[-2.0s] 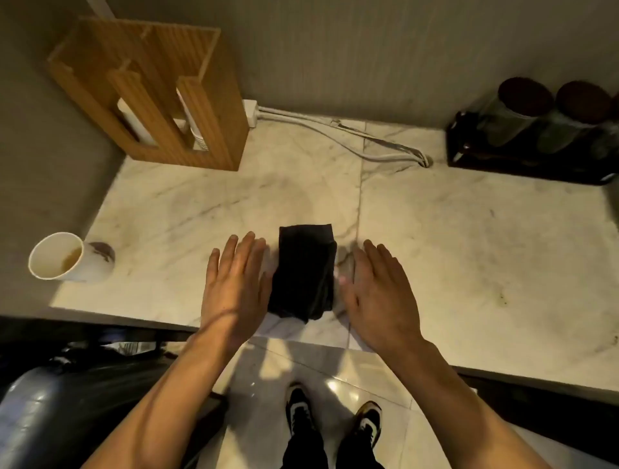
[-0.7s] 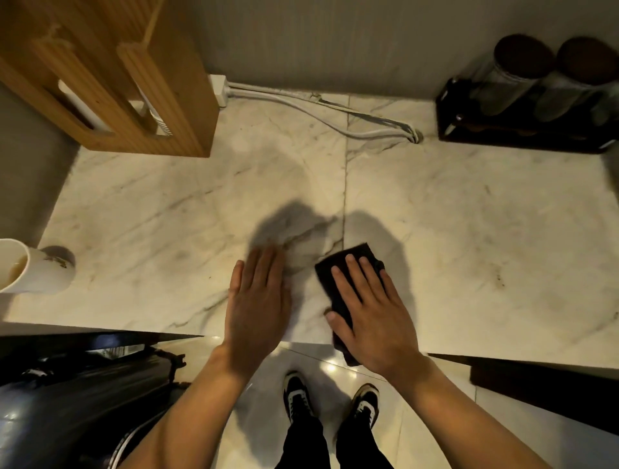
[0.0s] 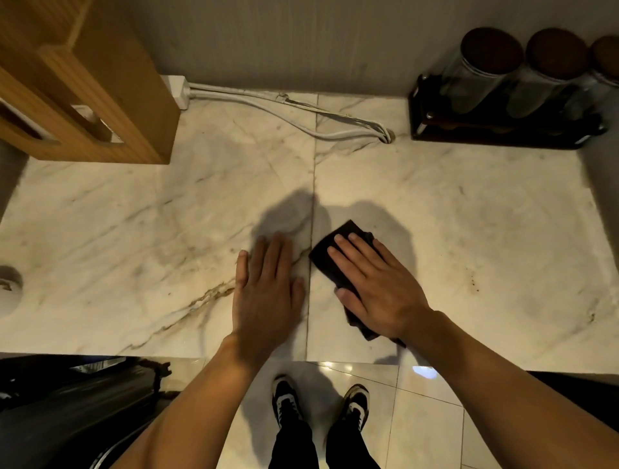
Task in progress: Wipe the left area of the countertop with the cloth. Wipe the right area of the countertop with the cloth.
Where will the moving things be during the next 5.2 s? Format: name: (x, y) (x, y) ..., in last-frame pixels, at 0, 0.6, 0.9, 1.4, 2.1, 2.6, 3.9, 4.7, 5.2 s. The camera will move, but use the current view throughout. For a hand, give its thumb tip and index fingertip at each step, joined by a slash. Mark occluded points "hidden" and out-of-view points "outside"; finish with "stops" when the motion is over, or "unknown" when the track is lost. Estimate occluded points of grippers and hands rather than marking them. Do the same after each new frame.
black cloth: (356, 278) (346, 216) (352, 190) (371, 191) (389, 267) (401, 317) (418, 221) (432, 181) (449, 229)
left hand: (296, 275)/(284, 245) (309, 266)/(292, 229) (308, 270)/(295, 234) (310, 264)/(295, 226) (308, 269)/(294, 234) (309, 266)/(296, 230) (353, 277)/(343, 242) stops
right hand: (340, 285)/(335, 246) (327, 216)/(330, 184) (333, 181)/(349, 153) (355, 179)/(385, 160) (367, 252)/(404, 233) (373, 304)/(399, 270) (395, 217)/(402, 183) (415, 167)/(444, 149) (431, 214)/(467, 198)

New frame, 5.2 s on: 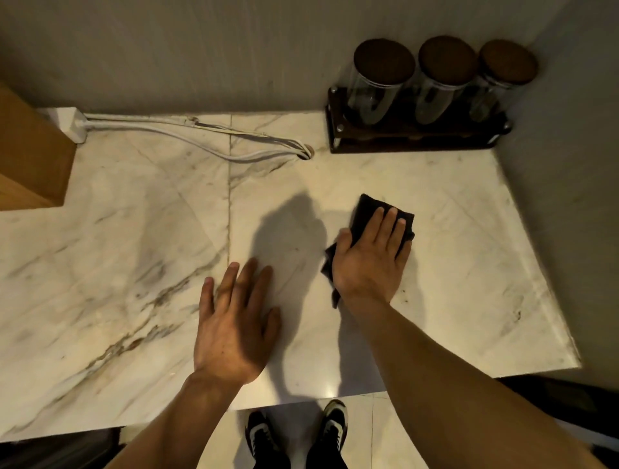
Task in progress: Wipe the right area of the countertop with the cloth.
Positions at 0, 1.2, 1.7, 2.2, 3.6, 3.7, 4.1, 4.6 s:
black cloth: (369, 245) (404, 343) (415, 328) (399, 266) (413, 222) (417, 233) (432, 307) (452, 333)
left hand: (272, 310)/(263, 272) (296, 316)/(284, 284) (340, 327)/(331, 297) stops
right hand: (352, 230)/(387, 210) (376, 341)/(393, 297) (394, 333)/(393, 287) (379, 270)/(380, 230) (397, 208)/(428, 189) (400, 223)/(432, 203) (410, 290)/(445, 267) (426, 332)/(441, 287)

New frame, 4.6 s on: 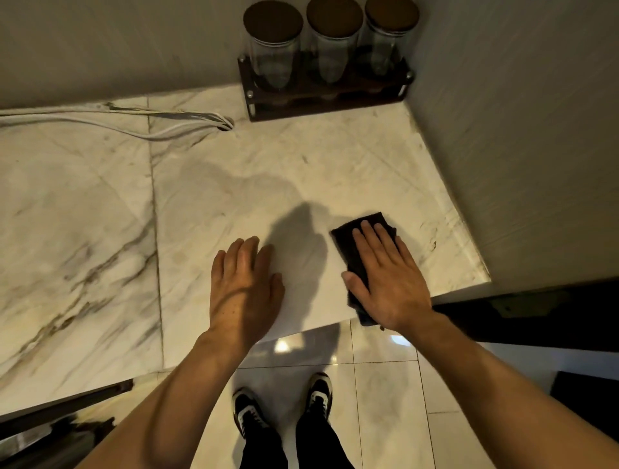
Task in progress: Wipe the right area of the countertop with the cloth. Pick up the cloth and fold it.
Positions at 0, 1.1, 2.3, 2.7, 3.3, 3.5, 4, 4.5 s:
black cloth: (371, 267) (350, 178) (381, 154) (399, 201) (441, 269) (449, 283) (386, 393) (316, 407)
left hand: (272, 273)/(261, 250) (295, 260)/(285, 237) (295, 261)/(285, 237) (296, 260)/(284, 237) (295, 262)/(284, 238) (293, 270)/(282, 246) (307, 330)/(303, 299) (232, 315)/(257, 326)
right hand: (348, 269)/(359, 228) (331, 175)/(337, 142) (364, 145)/(393, 128) (383, 188)/(417, 171) (436, 256)/(463, 241) (446, 276)/(470, 260) (399, 363)/(370, 368) (332, 317)/(273, 358)

